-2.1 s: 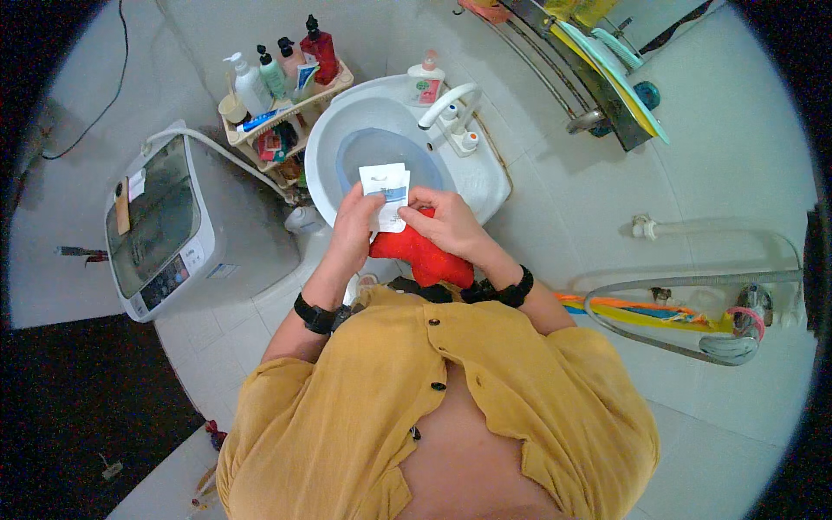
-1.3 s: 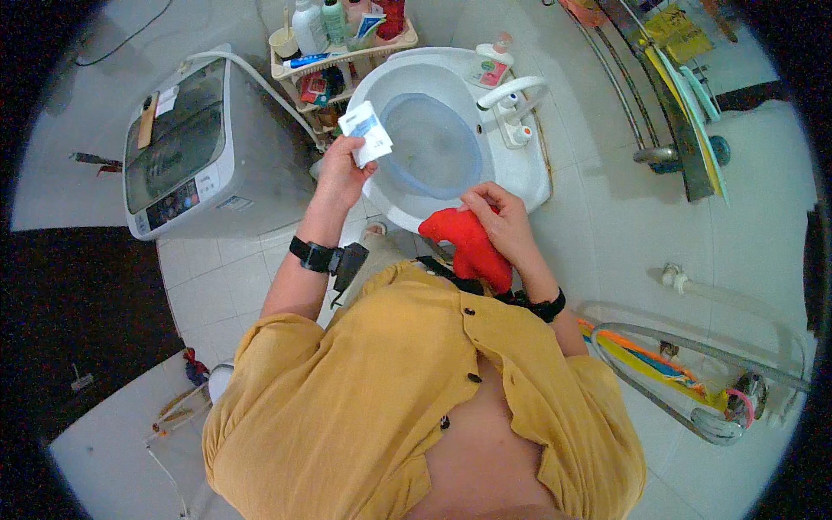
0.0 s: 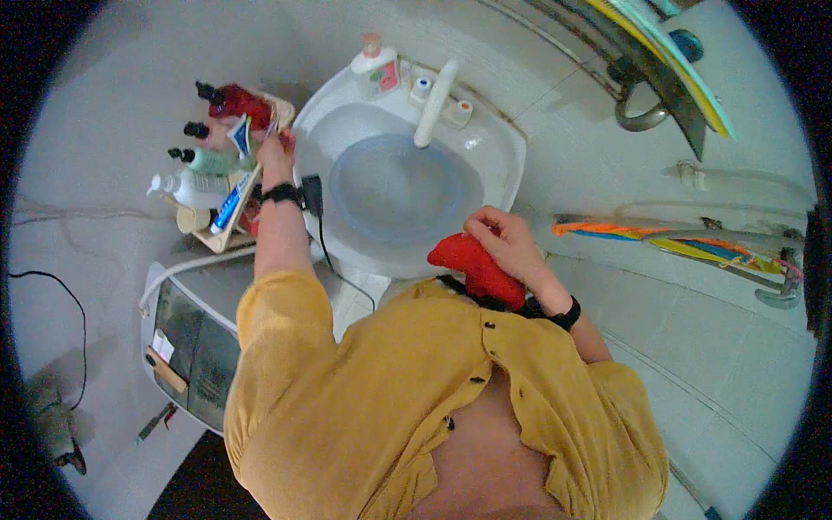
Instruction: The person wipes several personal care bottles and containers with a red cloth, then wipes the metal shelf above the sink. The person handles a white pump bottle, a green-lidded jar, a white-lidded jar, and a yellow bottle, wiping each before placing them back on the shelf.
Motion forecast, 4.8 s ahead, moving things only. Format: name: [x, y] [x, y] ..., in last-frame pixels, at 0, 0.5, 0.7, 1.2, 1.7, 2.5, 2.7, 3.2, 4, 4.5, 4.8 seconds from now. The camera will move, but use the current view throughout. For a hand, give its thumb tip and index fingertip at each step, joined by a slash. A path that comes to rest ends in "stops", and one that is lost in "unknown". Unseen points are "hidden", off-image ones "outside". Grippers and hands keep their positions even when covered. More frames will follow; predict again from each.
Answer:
red cloth: [477, 269] [503, 237] [525, 229] [559, 259] [532, 205] [529, 188] [555, 190] [509, 195] [535, 211] [533, 234] [549, 270]
red bottle with white pump: hidden hidden hidden hidden outside [435, 163] [512, 199] [453, 147] [470, 157] [469, 177] [508, 248]
left hand: [272, 129]/[274, 127] [284, 94]/[275, 79] outside unknown
right hand: [471, 226]/[471, 228] [512, 175]/[482, 177] [581, 197]/[512, 184] [606, 238]/[543, 214] [586, 178]/[526, 150] [588, 188]/[507, 147] [578, 227]/[537, 127] [534, 215]/[514, 127] [544, 242]/[548, 153] [531, 251]/[547, 185] [545, 274]/[544, 178]

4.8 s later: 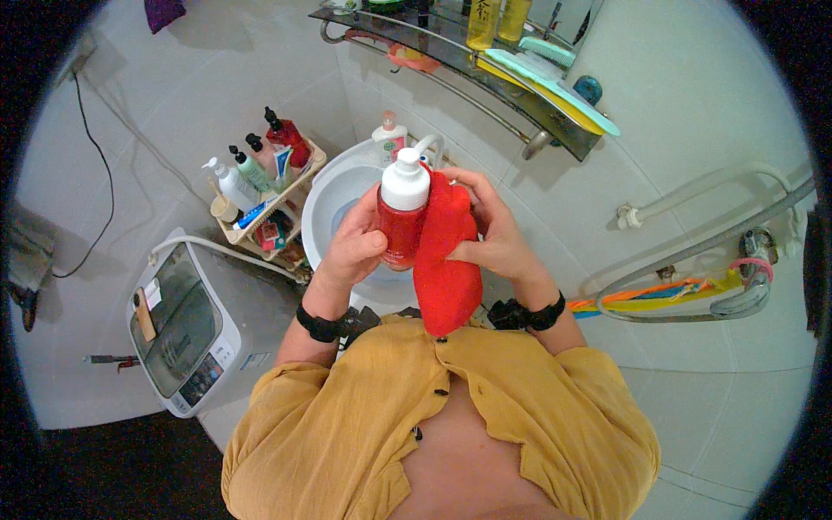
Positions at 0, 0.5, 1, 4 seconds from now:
red cloth: [447, 253] [446, 211] [423, 214] [389, 240]
red bottle with white pump: [403, 212] [356, 178] [389, 156] [436, 185]
left hand: [377, 236]/[410, 175] [352, 187]/[347, 162] [402, 197]/[384, 158] unknown
right hand: [442, 253]/[445, 183] [488, 177]/[473, 167] [414, 222]/[427, 160] [405, 242]/[427, 174]

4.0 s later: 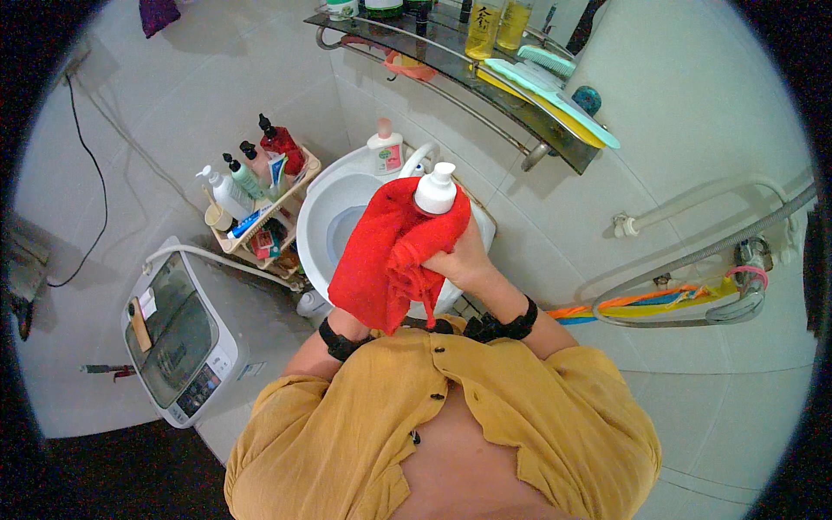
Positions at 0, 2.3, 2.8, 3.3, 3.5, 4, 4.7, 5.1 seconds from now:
red cloth: [387, 253] [399, 254] [370, 253] [378, 271] [377, 270] [379, 267] [389, 265] [392, 263]
red bottle with white pump: [434, 198] [433, 199] [428, 214] [433, 206] [436, 210] [439, 210] stops
right hand: [404, 256]/[425, 186] [417, 237]/[428, 190] [418, 237]/[431, 183] [411, 233]/[435, 171] [416, 235]/[439, 176] [412, 240]/[438, 174] stops

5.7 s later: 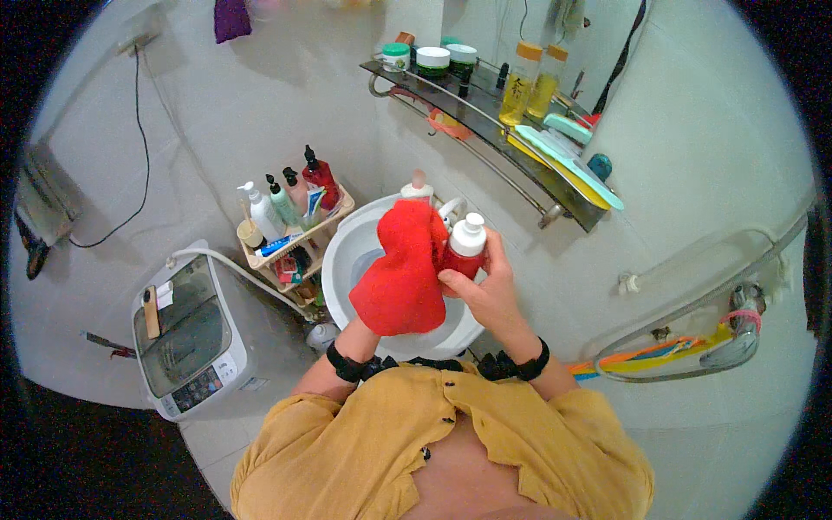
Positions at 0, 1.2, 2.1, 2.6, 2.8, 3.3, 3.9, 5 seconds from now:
red cloth: [403, 270] [403, 292] [375, 218] [375, 219] [379, 221] [376, 221] [379, 221] [377, 185]
red bottle with white pump: [463, 251] [456, 225] [458, 65] [478, 57] [478, 61] [481, 70] stops
left hand: [419, 262]/[424, 250] [428, 264]/[432, 255] [365, 184]/[370, 180] [359, 177]/[364, 176] [370, 186]/[372, 184] [387, 200]/[391, 191] [369, 180]/[372, 175] [373, 165]/[404, 150]
right hand: [440, 274]/[466, 227] [436, 252]/[461, 198] [447, 42]/[473, 26] [471, 55]/[497, 39] [471, 58]/[498, 42] [476, 63]/[510, 34] [474, 66]/[515, 32] [385, 198]/[392, 139]

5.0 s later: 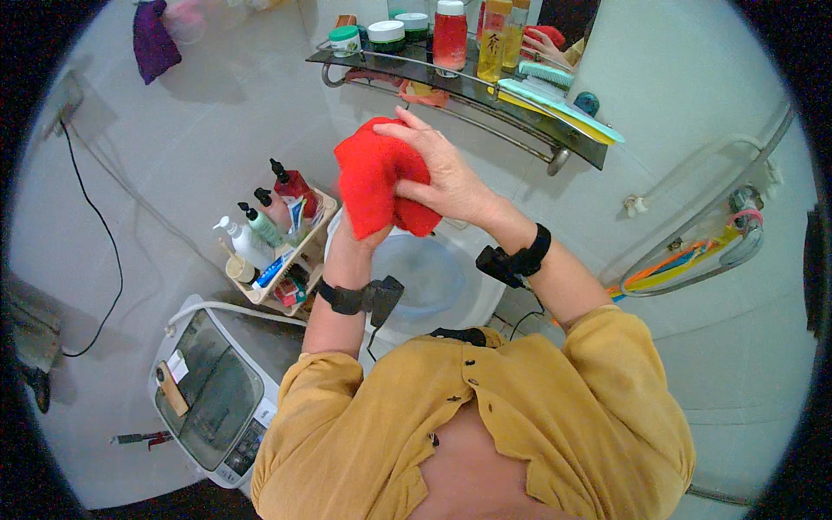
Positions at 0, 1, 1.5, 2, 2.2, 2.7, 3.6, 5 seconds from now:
red cloth: [380, 175] [450, 212] [446, 211] [441, 185] [449, 212] [471, 250] [492, 284] [499, 302]
white jar with green lid: [345, 40] [339, 42] [330, 33] [426, 191] [422, 193] [417, 197] [469, 228] [485, 245]
left hand: [371, 156]/[394, 132] [356, 42]/[314, 34] [342, 44]/[307, 31] [435, 211]/[408, 165] [434, 210]/[406, 170] [431, 214]/[394, 174] [470, 248]/[449, 199] [495, 260]/[493, 214]
right hand: [393, 187]/[386, 123] [466, 206]/[465, 172] [467, 198]/[464, 173] [458, 179]/[425, 179] [459, 190]/[431, 191] [477, 201]/[449, 207] [472, 263]/[478, 210] [492, 273]/[475, 223]

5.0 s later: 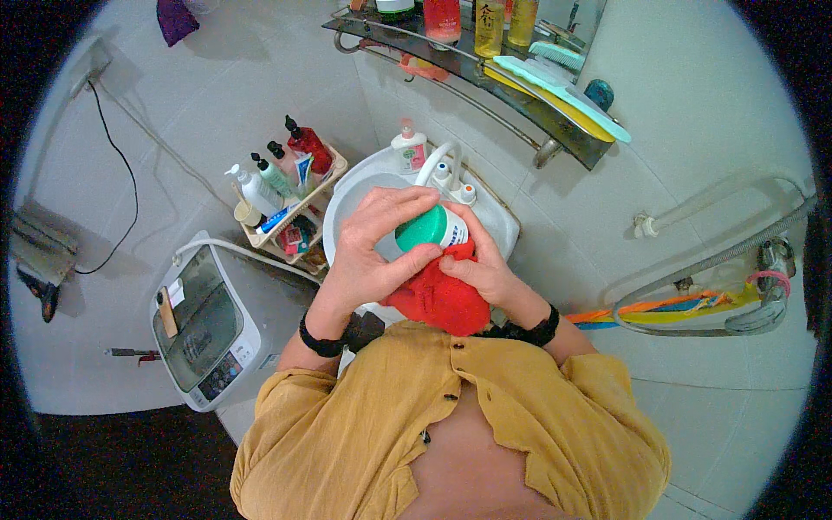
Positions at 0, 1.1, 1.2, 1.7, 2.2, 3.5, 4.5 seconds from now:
red cloth: [439, 294] [443, 302] [441, 299] [450, 217] [402, 223] [423, 204] [409, 233]
white jar with green lid: [432, 230] [422, 236] [423, 227] [365, 207] hidden [391, 223] [383, 241]
left hand: [433, 249]/[435, 199] [433, 280]/[429, 170] [436, 271]/[430, 181] [390, 219]/[362, 183] [441, 278]/[428, 229] [400, 236]/[391, 195] [377, 232]/[397, 214]
right hand: [436, 262]/[434, 205] [457, 245]/[420, 226] [455, 236]/[421, 225] [475, 208]/[462, 174] [413, 222]/[408, 198] [419, 224]/[429, 172] [406, 255]/[412, 191]

